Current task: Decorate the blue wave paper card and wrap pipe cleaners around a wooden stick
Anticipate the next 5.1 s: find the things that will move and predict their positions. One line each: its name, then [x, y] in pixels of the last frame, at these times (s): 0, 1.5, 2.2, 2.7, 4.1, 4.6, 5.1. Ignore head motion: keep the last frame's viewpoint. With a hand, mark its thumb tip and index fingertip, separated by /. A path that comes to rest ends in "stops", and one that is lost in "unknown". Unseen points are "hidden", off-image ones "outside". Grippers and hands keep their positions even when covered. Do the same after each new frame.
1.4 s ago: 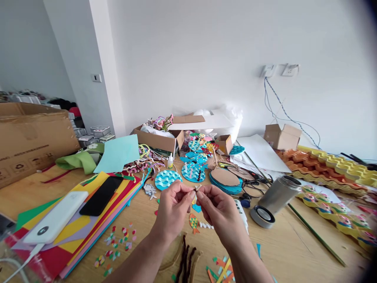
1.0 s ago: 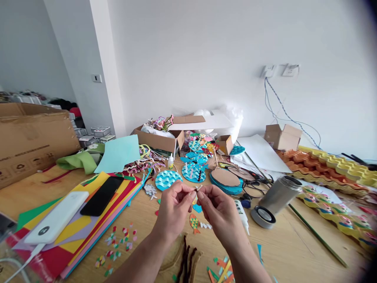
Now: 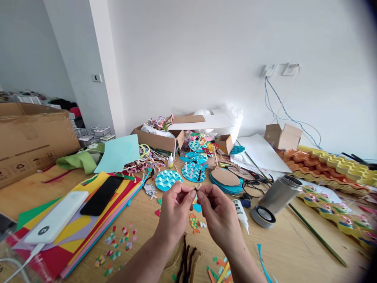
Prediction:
thin wooden stick: [198, 188] [162, 212] [203, 192] [193, 239] hidden [232, 220] [235, 223]
dark brown pipe cleaner: [196, 190] [197, 195] [203, 196] [212, 218] [221, 182] [216, 179] [214, 182]
left hand: [198, 190]/[195, 196] [192, 199]/[199, 192] [202, 195]/[208, 195] [205, 204]/[211, 199] [196, 187]/[195, 189] [201, 193]/[198, 196] [199, 198]/[199, 199]
right hand: [198, 192]/[197, 198] [196, 190]/[195, 199] [205, 191]/[205, 199] [201, 206]/[204, 214] [202, 196]/[194, 193] [202, 198]/[196, 203] [201, 201]/[193, 206]

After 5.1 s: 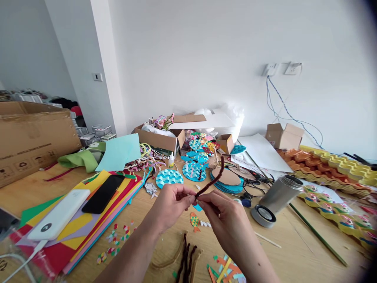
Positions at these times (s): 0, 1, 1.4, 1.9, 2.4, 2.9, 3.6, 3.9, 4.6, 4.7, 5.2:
thin wooden stick: [236, 222] [231, 225] [230, 220] [226, 214] [225, 215] [223, 207] [222, 210] [214, 207] [211, 202] [211, 202] [206, 199]
dark brown pipe cleaner: [214, 181] [218, 184] [213, 187] [218, 191] [214, 202] [219, 196] [220, 202] [219, 200] [217, 207] [219, 205] [213, 215]
left hand: [200, 196]/[200, 198] [197, 193]/[195, 201] [195, 186]/[192, 196] [197, 189]/[193, 198] [193, 183]/[189, 196] [195, 188]/[192, 197] [196, 187]/[195, 192] [193, 188]/[189, 197] [193, 184]/[192, 193] [196, 188]/[196, 191] [192, 183]/[185, 196]
right hand: [202, 200]/[194, 205] [200, 194]/[198, 202] [198, 195]/[194, 199] [199, 196]/[195, 198] [197, 198]/[189, 195] [198, 195]/[192, 196] [196, 195]/[191, 195] [195, 195]/[190, 194] [195, 196]/[191, 196] [196, 195]/[194, 196] [195, 199]/[188, 196]

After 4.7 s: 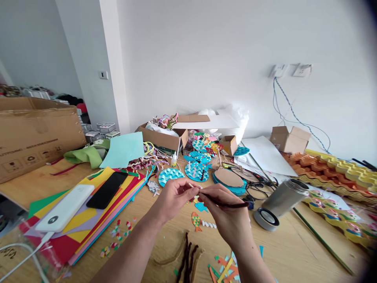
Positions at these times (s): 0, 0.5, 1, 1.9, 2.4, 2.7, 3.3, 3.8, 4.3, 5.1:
thin wooden stick: [216, 202] [210, 199] [211, 201] [208, 195] [208, 194] [204, 192] [205, 194] [202, 190] [203, 192] [200, 189]
dark brown pipe cleaner: [224, 205] [217, 215] [223, 205] [218, 209] [216, 203] [207, 210] [214, 202] [209, 206] [212, 199] [204, 207]
left hand: [200, 188]/[200, 190] [197, 182]/[189, 195] [199, 185]/[201, 189] [198, 181]/[196, 190] [197, 182]/[193, 191] [196, 179]/[190, 189] [198, 182]/[194, 189] [198, 181]/[197, 187] [202, 186]/[199, 192] [199, 184]/[194, 194]

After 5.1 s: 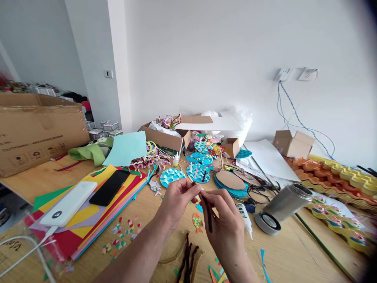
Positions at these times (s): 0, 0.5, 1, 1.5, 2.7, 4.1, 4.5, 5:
thin wooden stick: [204, 190] [205, 194] [201, 190] [204, 196] [202, 194] [198, 190] [204, 207] [203, 194]
dark brown pipe cleaner: [207, 208] [212, 197] [207, 203] [206, 195] [200, 193] [193, 188] [197, 189] [195, 184]
left hand: [203, 185]/[197, 195] [202, 183]/[198, 190] [199, 180]/[194, 187] [202, 184]/[200, 190] [201, 183]/[199, 189] [198, 182]/[193, 189] [203, 185]/[202, 191] [201, 185]/[197, 190]
right hand: [206, 200]/[199, 196] [204, 193]/[200, 196] [202, 198]/[197, 195] [203, 193]/[199, 196] [202, 193]/[201, 196] [200, 201]/[193, 199] [201, 194]/[199, 197] [202, 199]/[197, 200]

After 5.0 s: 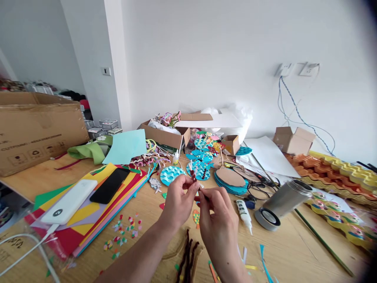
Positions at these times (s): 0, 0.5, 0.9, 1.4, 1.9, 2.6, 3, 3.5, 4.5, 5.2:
thin wooden stick: [203, 191] [202, 188] [202, 191] [202, 188] [202, 193] [200, 188] [201, 199] [197, 187] [198, 188] [214, 193]
dark brown pipe cleaner: [195, 182] [195, 177] [195, 178] [194, 175] [195, 178] [193, 174] [193, 178] [189, 175] [190, 175] [201, 187]
right hand: [202, 196]/[197, 197] [201, 188]/[201, 194] [204, 191]/[202, 196] [203, 191]/[201, 199] [203, 188]/[202, 194] [201, 191]/[198, 196] [202, 187]/[200, 192] [198, 195]/[193, 196] [199, 190]/[197, 199] [215, 191]/[212, 197]

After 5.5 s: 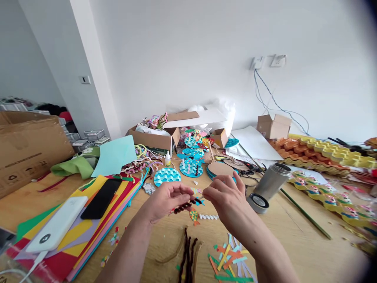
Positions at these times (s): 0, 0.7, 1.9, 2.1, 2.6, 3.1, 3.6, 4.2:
thin wooden stick: [200, 193] [197, 173] [198, 176] [198, 179] [196, 177] [203, 180] [204, 180] [200, 179]
dark brown pipe cleaner: [184, 207] [187, 193] [187, 196] [186, 198] [187, 198] [191, 199] [191, 200] [191, 196]
left hand: [195, 195]/[194, 195] [196, 189]/[195, 188] [193, 187]/[189, 190] [195, 187]/[190, 191] [194, 186]/[190, 190] [199, 187]/[194, 193] [199, 187]/[196, 193] [196, 186]/[193, 190]
right hand: [210, 193]/[207, 202] [197, 187]/[197, 192] [194, 183]/[196, 188] [194, 184]/[194, 191] [195, 182]/[193, 189] [196, 181]/[200, 194] [195, 182]/[198, 193] [195, 183]/[194, 190]

